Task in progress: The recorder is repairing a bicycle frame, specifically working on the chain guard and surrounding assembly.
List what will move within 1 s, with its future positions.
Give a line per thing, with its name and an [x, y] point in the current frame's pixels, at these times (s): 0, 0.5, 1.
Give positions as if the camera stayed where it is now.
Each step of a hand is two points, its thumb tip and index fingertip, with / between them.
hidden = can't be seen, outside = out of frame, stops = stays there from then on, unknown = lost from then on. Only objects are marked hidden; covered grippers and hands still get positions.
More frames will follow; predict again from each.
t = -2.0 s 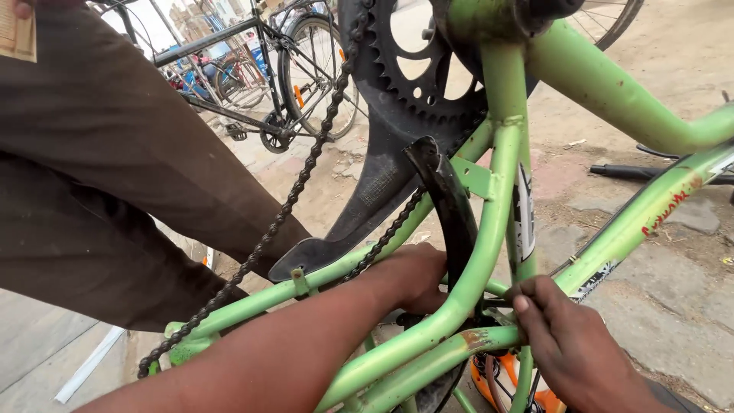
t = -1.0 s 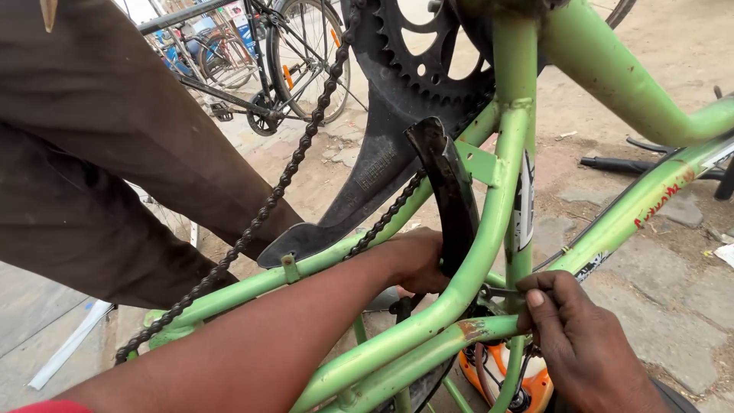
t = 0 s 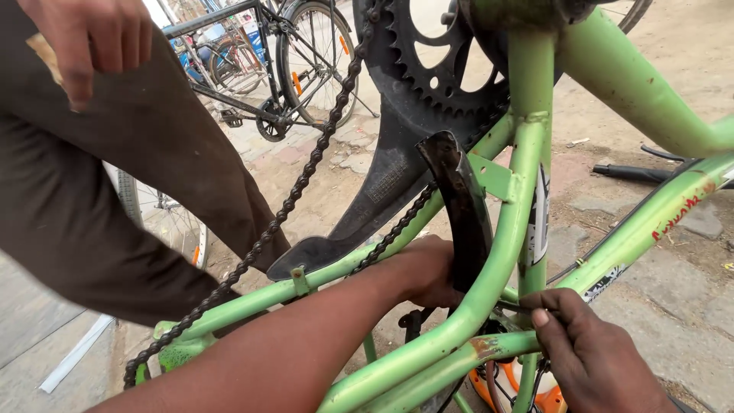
small metal wrench: [513, 306] [507, 274] [524, 263]
left hand: [466, 304]/[469, 279] [459, 303]/[438, 291] outside
right hand: [540, 319]/[533, 309] [509, 289]/[512, 278] [549, 252]/[551, 247]

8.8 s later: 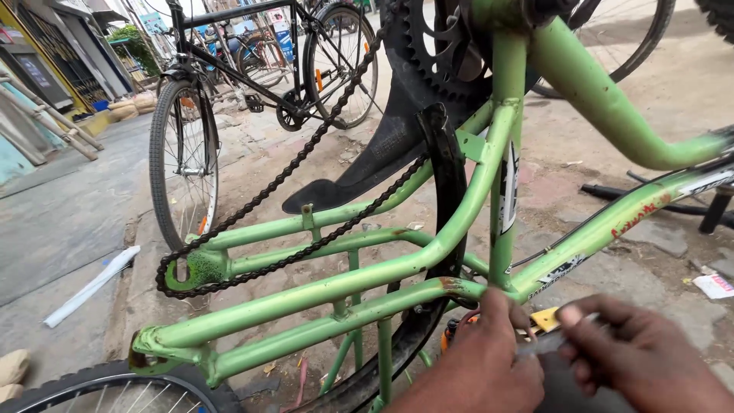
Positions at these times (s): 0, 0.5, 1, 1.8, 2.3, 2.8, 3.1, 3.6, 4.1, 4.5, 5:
small metal wrench: [544, 343] [481, 268] [472, 238] [472, 251] [473, 249] [474, 247] [466, 245] [459, 239] [458, 244] [458, 247] [462, 249]
left hand: [519, 364]/[502, 332] [428, 256]/[425, 265] [434, 253]/[419, 244] [442, 246]/[419, 225] [437, 246]/[422, 222] [434, 251]/[426, 224] [438, 247]/[422, 221] [428, 245]/[417, 222] [428, 249]/[423, 220] stops
right hand: [559, 322]/[557, 326] [498, 261]/[498, 265] [476, 218]/[478, 214] [492, 258]/[493, 257] [465, 203]/[470, 203] [493, 251]/[495, 255] [485, 237]/[488, 239] [476, 229]/[482, 230] [464, 204]/[465, 205] [472, 247]/[478, 246] [480, 249]/[485, 250]

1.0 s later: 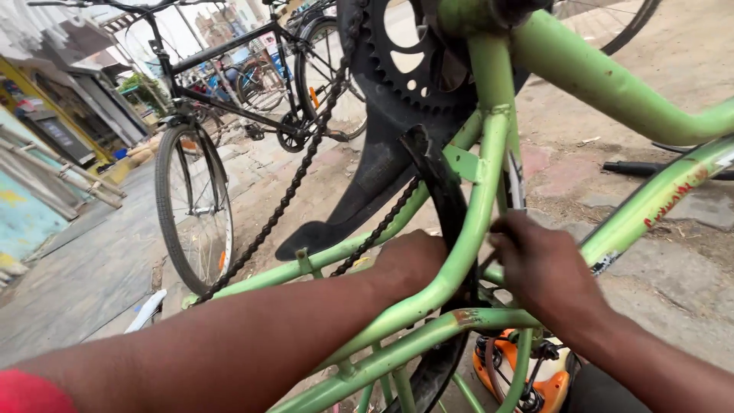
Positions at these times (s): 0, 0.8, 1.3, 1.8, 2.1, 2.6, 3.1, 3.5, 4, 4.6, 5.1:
small metal wrench: [487, 262] [490, 274] [491, 272] [491, 270] [482, 270] [474, 265] [473, 269] [473, 273] [478, 273] [471, 240] [469, 257]
left hand: [448, 277]/[431, 266] [455, 273]/[428, 248] [450, 273]/[430, 244] [447, 281]/[435, 246] [451, 276]/[430, 243] [439, 276]/[425, 246] [440, 279]/[431, 243] [441, 277]/[426, 247] [446, 280]/[432, 244] [440, 263]/[423, 245] [439, 265]/[424, 246]
right hand: [489, 240]/[491, 232] [513, 282]/[514, 278] [475, 222]/[480, 219] [513, 274]/[516, 276] [502, 261]/[506, 259] [490, 252]/[497, 251] [474, 224]/[475, 223] [489, 272]/[496, 268] [499, 274]/[505, 272] [487, 218]/[493, 220] [465, 221]/[473, 215]

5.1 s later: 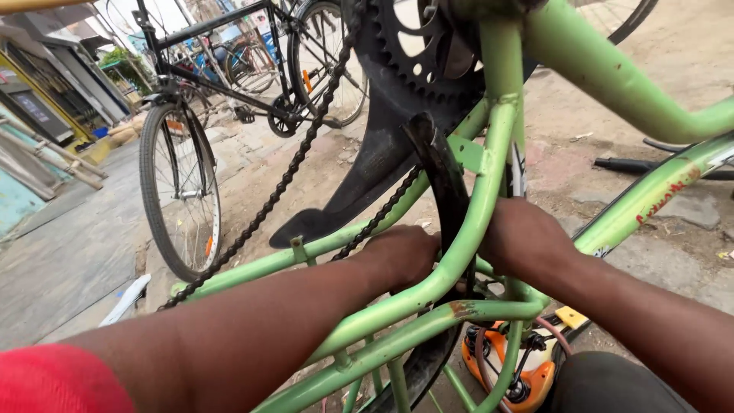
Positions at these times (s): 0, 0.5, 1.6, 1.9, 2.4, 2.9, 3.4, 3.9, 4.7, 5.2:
small metal wrench: [490, 271] [488, 287] [482, 268] [489, 277] [486, 282] [485, 266] [487, 272] [488, 278] hidden hidden
left hand: [457, 277]/[439, 255] [459, 291]/[443, 250] [456, 293]/[440, 253] [454, 292]/[440, 256] [456, 292]/[441, 253] [454, 290]/[437, 249] [449, 284]/[439, 251] [460, 298]/[435, 253] [456, 299]/[439, 250] [448, 294]/[436, 254]
right hand: [484, 232]/[491, 226] [505, 287]/[516, 275] [492, 266]/[499, 257] [511, 281]/[518, 272] [508, 288]/[515, 277] [503, 253]/[512, 246] [477, 239]/[475, 222] [490, 272]/[498, 255] [474, 249]/[478, 241] [484, 259]/[489, 244]

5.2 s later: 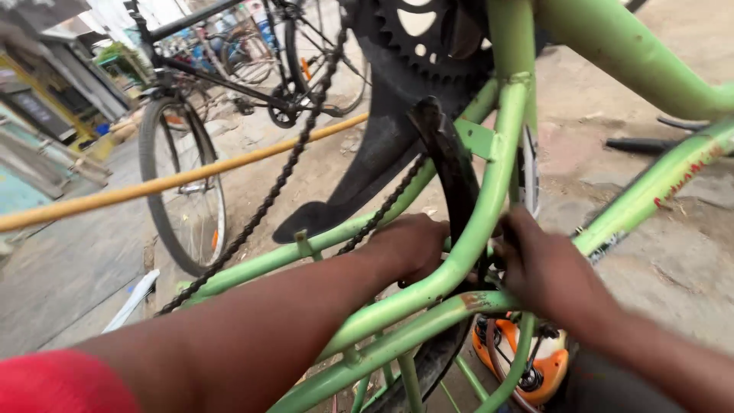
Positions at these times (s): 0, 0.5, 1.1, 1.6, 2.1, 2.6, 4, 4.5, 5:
small metal wrench: hidden [497, 278] [486, 265] [489, 280] [489, 278] [489, 277] hidden hidden hidden
left hand: [461, 290]/[448, 251] [468, 292]/[448, 248] [466, 288]/[443, 246] [455, 282]/[441, 248] [461, 287]/[445, 246] [462, 287]/[443, 251] [446, 155]/[436, 196] [446, 161]/[429, 190] [457, 163]/[439, 187]
right hand: [497, 254]/[501, 240] [509, 281]/[525, 274] [496, 258]/[506, 252] [504, 288]/[516, 279] [492, 232]/[495, 226] [496, 282]/[509, 276] [484, 179]/[464, 156] [501, 180]/[484, 184] [483, 195]/[470, 186]

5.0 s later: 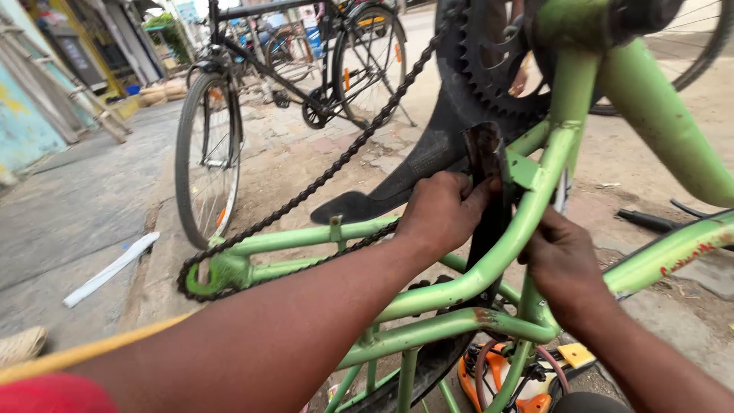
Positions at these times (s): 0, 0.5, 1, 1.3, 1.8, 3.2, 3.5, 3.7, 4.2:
small metal wrench: hidden hidden hidden [553, 212] [520, 188] hidden hidden hidden [501, 239]
red-handled screwdriver: hidden hidden hidden hidden hidden hidden outside [304, 321] [368, 216]
right hand: [513, 222]/[500, 212] [502, 225]/[494, 218] [542, 230]/[524, 214] [556, 217]/[533, 197] [524, 241]/[509, 221] unknown

